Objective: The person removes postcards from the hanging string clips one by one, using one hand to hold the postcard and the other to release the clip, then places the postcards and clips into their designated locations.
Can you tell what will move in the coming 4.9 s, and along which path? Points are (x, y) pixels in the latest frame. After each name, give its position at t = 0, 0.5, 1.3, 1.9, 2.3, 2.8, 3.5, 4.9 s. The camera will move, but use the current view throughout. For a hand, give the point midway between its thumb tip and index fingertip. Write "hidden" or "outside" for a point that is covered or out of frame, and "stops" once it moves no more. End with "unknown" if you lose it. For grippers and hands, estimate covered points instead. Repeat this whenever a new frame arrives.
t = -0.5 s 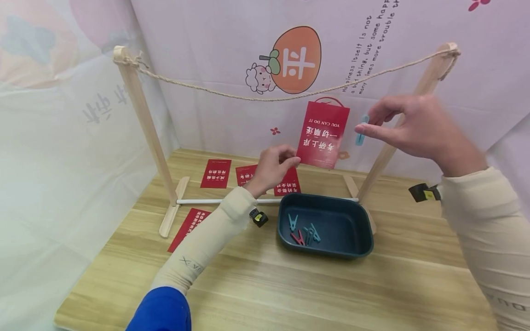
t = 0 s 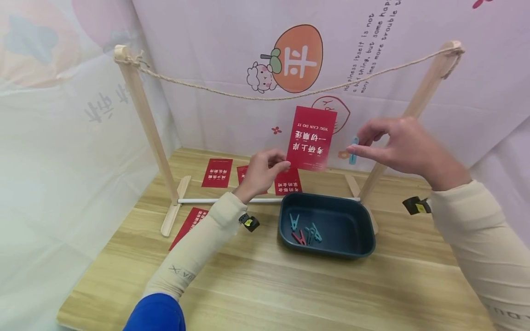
red "YOU CAN DO IT" postcard: (311, 139) (302, 146) (277, 155) (254, 168) (251, 177) (251, 189) (244, 213) (234, 233)
light blue clothespin: (354, 151) (348, 163) (340, 181) (336, 191) (332, 196) (330, 202) (330, 210) (319, 218)
left hand: (296, 163) (287, 170) (263, 179) (241, 190) (238, 198) (237, 208) (228, 230) (222, 248)
right hand: (360, 151) (352, 163) (342, 183) (338, 192) (334, 195) (333, 201) (331, 209) (324, 216)

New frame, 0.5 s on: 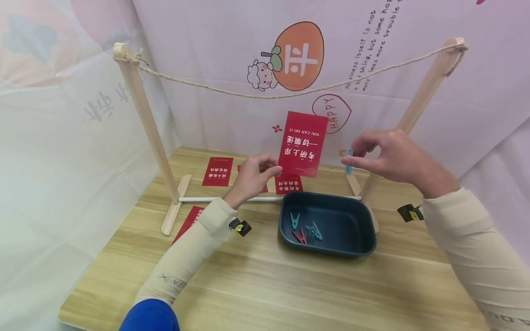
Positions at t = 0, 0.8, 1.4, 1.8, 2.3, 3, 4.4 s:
red "YOU CAN DO IT" postcard: (302, 144) (277, 154) (254, 167) (252, 176) (251, 188) (245, 211) (235, 231)
light blue clothespin: (349, 162) (341, 180) (337, 190) (332, 194) (331, 200) (331, 209) (319, 217)
left hand: (288, 168) (263, 178) (241, 189) (238, 197) (237, 207) (229, 229) (222, 246)
right hand: (353, 162) (342, 181) (339, 191) (335, 194) (334, 200) (332, 208) (324, 215)

